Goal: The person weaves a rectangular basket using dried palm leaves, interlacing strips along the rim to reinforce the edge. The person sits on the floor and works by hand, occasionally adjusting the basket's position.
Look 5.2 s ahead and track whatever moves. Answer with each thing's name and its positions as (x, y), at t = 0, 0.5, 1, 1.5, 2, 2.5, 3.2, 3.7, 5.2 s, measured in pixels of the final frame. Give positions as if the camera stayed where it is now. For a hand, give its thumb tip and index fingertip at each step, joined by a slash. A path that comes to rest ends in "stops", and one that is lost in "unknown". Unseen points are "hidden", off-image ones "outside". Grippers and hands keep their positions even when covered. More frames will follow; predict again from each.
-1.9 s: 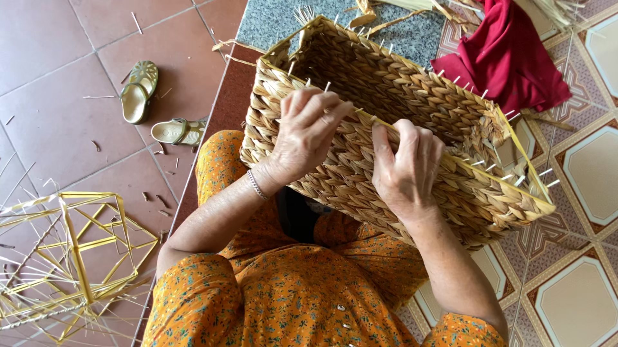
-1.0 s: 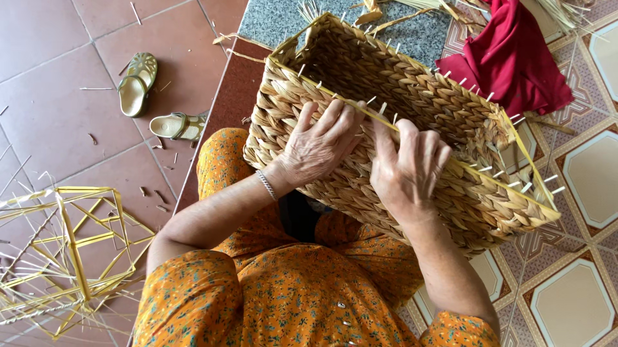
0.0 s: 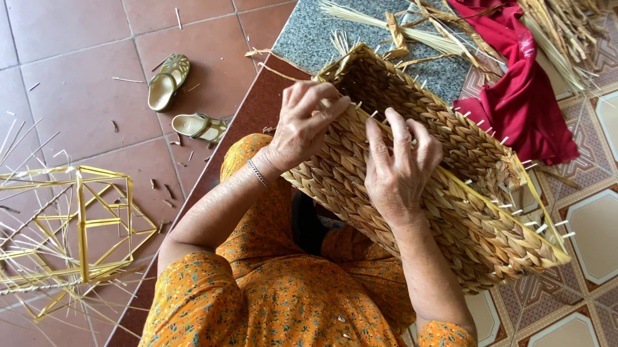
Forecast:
rectangular woven basket: (420, 169) (422, 167) (423, 174) (417, 172) (416, 164) (412, 161) (480, 182) (499, 197) (509, 201)
left hand: (333, 113)/(350, 99) (329, 127)/(347, 100) (360, 142)/(345, 93) (312, 82)/(314, 72) (304, 98)/(305, 73) (309, 122)/(306, 103) (431, 317)/(471, 266) (431, 296)/(467, 282) (514, 273)/(524, 275)
right hand: (373, 140)/(371, 120) (377, 138)/(367, 117) (374, 140)/(368, 113) (374, 140)/(375, 118) (482, 236)/(526, 238) (504, 252)/(521, 243) outside/(607, 185) (586, 332)/(600, 304) (507, 283)/(563, 286)

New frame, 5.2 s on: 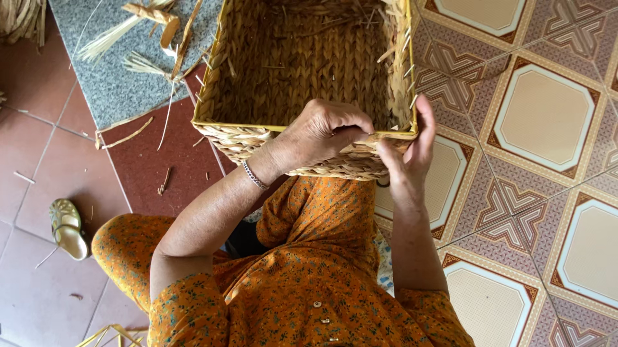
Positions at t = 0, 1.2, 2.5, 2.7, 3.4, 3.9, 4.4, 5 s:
rectangular woven basket: (309, 82) (335, 83) (354, 83) (353, 79) (354, 76) (353, 82) (358, 80) (360, 87)
left hand: (366, 136)/(371, 130) (210, 132)/(193, 120) (295, 169)/(283, 151) (310, 178)/(319, 151) (299, 199)/(306, 170) (286, 170)/(281, 161) (307, 166)/(305, 150) (280, 165)/(268, 149)
right hand: (380, 143)/(420, 100) (388, 131)/(435, 96) (345, 157)/(354, 138) (326, 153)/(330, 130) (322, 163)/(332, 153) (320, 161)/(331, 151) (318, 155)/(327, 146) (446, 141)/(472, 126)

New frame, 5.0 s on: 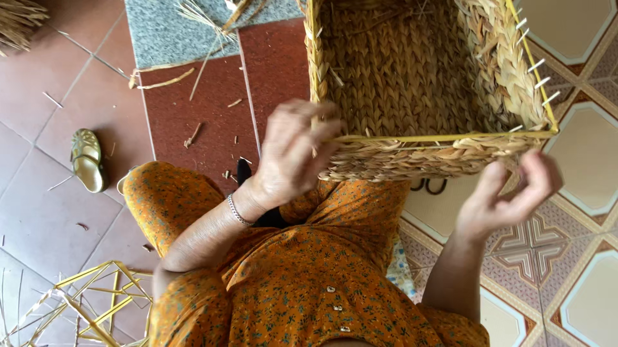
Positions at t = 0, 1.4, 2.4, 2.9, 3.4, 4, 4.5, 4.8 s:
rectangular woven basket: (425, 82) (310, 42) (275, 55) (279, 63) (278, 61) stops
left hand: (333, 143)/(331, 123) (210, 97)/(207, 87) (172, 102)/(172, 91) (318, 89)/(322, 80) (321, 98)/(322, 95) (321, 98)/(319, 97) (322, 90)/(315, 93) (322, 92)/(320, 93)
right hand: (504, 157)/(537, 147) (387, 82)/(382, 92) (393, 98)/(405, 87) (327, 115)/(327, 112) (325, 104)/(328, 108) (325, 103)/(327, 108) (322, 114)/(326, 104) (314, 117)/(315, 104)

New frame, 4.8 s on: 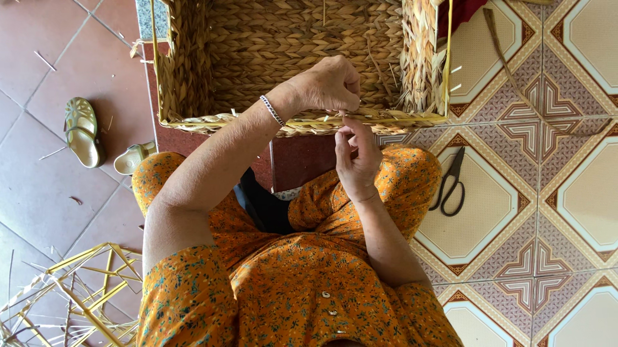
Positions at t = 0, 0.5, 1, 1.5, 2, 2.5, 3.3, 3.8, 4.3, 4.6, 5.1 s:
rectangular woven basket: (302, 60) (302, 60) (303, 59) (303, 57) (303, 60) (303, 59) (277, 47) (269, 66) stops
left hand: (351, 104)/(348, 104) (346, 116)/(349, 114) (348, 111)/(348, 103) (348, 126)/(348, 121) (343, 125)/(357, 112) (336, 124)/(357, 116) (317, 126)/(313, 123) (324, 152)/(332, 139) (374, 118)/(370, 118) (381, 123)/(367, 121) (374, 142)/(368, 124)
right hand: (339, 131)/(343, 118) (347, 131)/(350, 126) (347, 114)/(357, 116) (351, 123)/(350, 127) (351, 117)/(346, 127) (374, 127)/(375, 129) (392, 134)/(399, 130) (383, 145)/(382, 136) (379, 121)/(378, 119) (379, 128)/(380, 127) (375, 130)/(381, 122)

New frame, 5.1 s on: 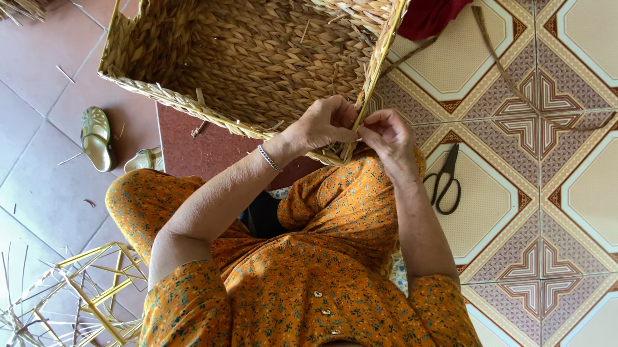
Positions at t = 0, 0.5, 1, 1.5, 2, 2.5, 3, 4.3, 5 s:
rectangular woven basket: (256, 67) (253, 71) (252, 70) (251, 70) (250, 72) (250, 72) (250, 66) (186, 101) (181, 155)
left hand: (359, 137)/(353, 119) (349, 135)/(357, 121) (359, 132)/(354, 120) (359, 126)/(353, 121) (355, 119)/(359, 118) (353, 119)/(353, 120) (345, 130)/(353, 123) (144, 176)/(147, 159) (196, 208)/(191, 178)
right hand: (358, 125)/(364, 116) (354, 125)/(364, 117) (356, 127)/(362, 120) (358, 130)/(362, 121) (358, 130)/(364, 119) (347, 125)/(358, 118) (380, 112)/(379, 112) (299, 88)/(322, 49) (309, 144)/(321, 127)

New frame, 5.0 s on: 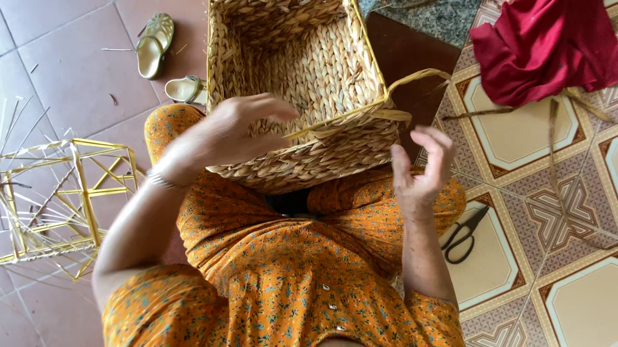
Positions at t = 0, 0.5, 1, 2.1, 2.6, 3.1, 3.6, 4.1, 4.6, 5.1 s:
rectangular woven basket: (299, 92) (292, 88) (294, 87) (296, 86) (296, 88) (293, 86) (302, 80) (306, 76) (315, 68) (324, 79)
long dried palm leaf strip: (420, 74) (416, 78) (412, 81) (413, 80) (416, 82) (409, 85) (412, 84) (467, 117) (535, 107) (579, 143)
left hand: (284, 144)/(293, 116) (365, 109)/(365, 104) (377, 105)/(365, 102) (358, 110)/(352, 112) (356, 119)/(359, 110) (353, 111)/(360, 106) (363, 117)/(362, 95) (375, 113)/(369, 109) (404, 119)/(417, 83) (429, 115)/(432, 111)
right hand: (396, 140)/(416, 131) (377, 117)/(400, 96) (370, 117)/(396, 99) (369, 122)/(397, 96) (364, 122)/(398, 97) (358, 116)/(398, 99) (426, 90)/(402, 94) (431, 109)/(430, 111) (506, 109)/(507, 103) outside

